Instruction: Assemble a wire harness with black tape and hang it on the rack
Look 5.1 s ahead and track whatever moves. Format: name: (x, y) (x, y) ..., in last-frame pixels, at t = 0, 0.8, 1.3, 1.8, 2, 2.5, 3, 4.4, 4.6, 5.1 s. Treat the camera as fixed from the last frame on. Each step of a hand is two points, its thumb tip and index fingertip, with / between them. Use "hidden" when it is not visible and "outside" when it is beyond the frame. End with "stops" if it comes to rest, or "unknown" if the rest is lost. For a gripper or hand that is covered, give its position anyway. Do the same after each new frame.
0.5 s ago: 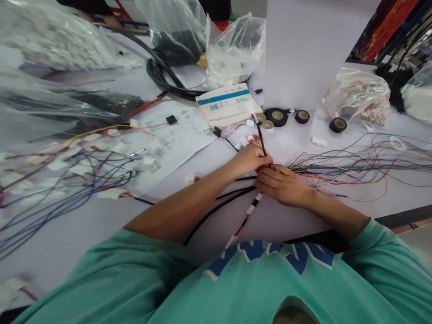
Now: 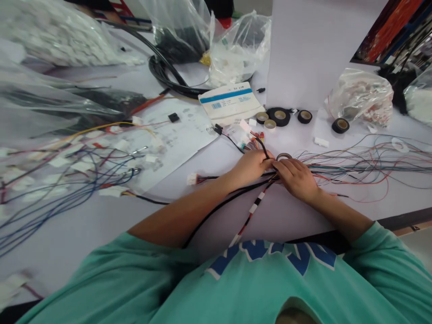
multicolored wire harness with white connectors: (277, 169) (286, 167) (278, 169) stops
small black tape roll: (283, 158) (277, 170) (273, 178) (284, 159) (287, 153) (282, 153) (278, 155) (278, 154) (278, 155) (274, 155)
left hand: (273, 160)/(273, 166) (283, 165)/(279, 169) (280, 166)/(275, 169) (274, 166)/(276, 171) (274, 166)/(276, 169) (275, 171)/(275, 170) (277, 165)/(277, 167) (275, 166)/(273, 168) (274, 168)/(273, 167) (277, 173)/(276, 176)
right hand: (279, 170)/(271, 164) (279, 159)/(275, 164) (285, 175)/(276, 174) (284, 166)/(284, 166) (286, 161)/(280, 164) (281, 159)/(274, 159) (285, 157)/(280, 154) (283, 161)/(277, 158) (281, 163)/(276, 160) (277, 163)/(274, 162)

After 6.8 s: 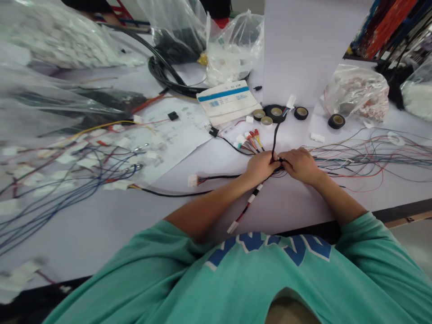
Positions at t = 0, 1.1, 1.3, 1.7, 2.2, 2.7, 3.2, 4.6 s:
left hand: (278, 163)/(277, 164) (275, 149)/(276, 152) (272, 151)/(274, 139) (271, 156)/(276, 155) (271, 156)/(274, 156) (272, 149)/(271, 155) (261, 170)/(263, 169) (274, 153)/(266, 159)
right hand: (283, 163)/(278, 159) (292, 149)/(290, 153) (286, 153)/(284, 156) (285, 155)/(284, 156) (285, 154)/(284, 155) (285, 154)/(284, 155) (288, 151)/(284, 150) (285, 159)/(279, 159)

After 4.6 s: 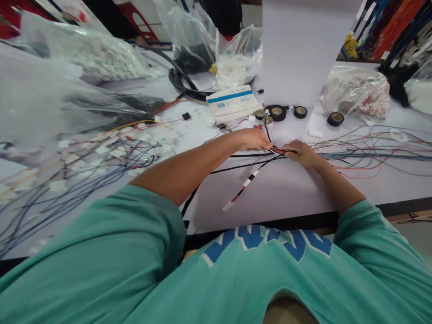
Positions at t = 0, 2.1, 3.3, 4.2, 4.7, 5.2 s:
multicolored wire harness with white connectors: (278, 152) (276, 157) (275, 157) (279, 158) stops
small black tape roll: hidden (261, 163) (269, 146) hidden hidden (277, 152)
left hand: (272, 148)/(264, 153) (269, 157)/(263, 159) (264, 161)/(263, 161) (267, 157)/(270, 154) (269, 165)/(270, 164) (268, 161)/(268, 162)
right hand: (283, 154)/(279, 155) (263, 164)/(272, 162) (269, 142)/(276, 139) (266, 184)/(262, 176) (258, 157)/(262, 158) (279, 147)/(285, 147)

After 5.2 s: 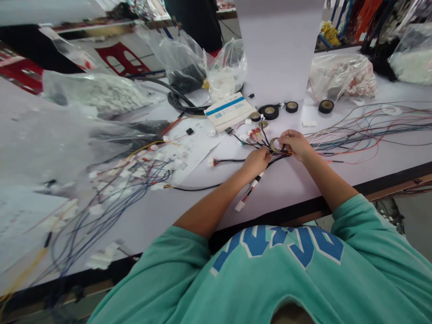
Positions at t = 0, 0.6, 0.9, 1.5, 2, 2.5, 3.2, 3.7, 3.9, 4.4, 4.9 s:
small black tape roll: (275, 145) (273, 161) (271, 169) hidden hidden (273, 143) (279, 159) (276, 165) (278, 166) (295, 143) (309, 125)
left hand: (269, 156)/(269, 157) (276, 152)/(270, 154) (272, 150)/(271, 151) (278, 156)/(278, 155) (273, 158)/(275, 159) (270, 156)/(267, 151) (270, 156)/(271, 159) (276, 153)/(270, 154) (276, 152)/(271, 151) (274, 149)/(269, 149) (272, 153)/(270, 158)

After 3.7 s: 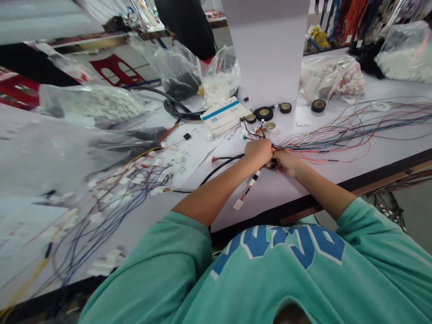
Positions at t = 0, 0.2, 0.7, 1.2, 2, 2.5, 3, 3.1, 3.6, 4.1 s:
small black tape roll: (272, 164) (275, 164) (290, 142) (302, 123) (295, 126) (298, 123) stops
left hand: (272, 152)/(266, 154) (272, 152)/(268, 151) (270, 149)/(266, 150) (268, 152)/(267, 158) (271, 155)/(266, 155) (253, 139)/(252, 139) (232, 169)/(245, 161) (230, 174)/(244, 165) (225, 180)/(238, 175) (223, 179)/(235, 176)
right hand: (271, 159)/(266, 160) (270, 158)/(269, 159) (249, 191)/(246, 196) (300, 127)/(298, 120) (289, 126)/(287, 123) (270, 152)/(273, 153) (269, 151)/(273, 152) (271, 152)/(273, 153) (265, 147)/(267, 152) (261, 145)/(263, 146)

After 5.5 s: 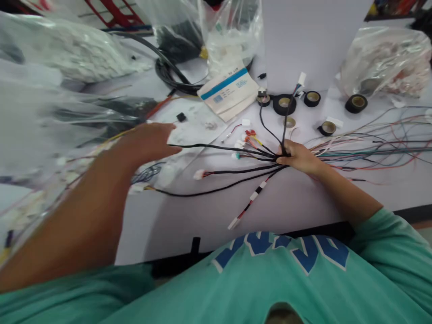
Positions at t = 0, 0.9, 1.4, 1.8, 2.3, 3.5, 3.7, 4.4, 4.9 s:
right hand: (276, 162)/(280, 156) (353, 138)/(348, 140) (373, 148)/(366, 151) (371, 149)/(365, 152) (370, 148)/(368, 150) (373, 151)/(369, 153) (372, 150)/(369, 153) stops

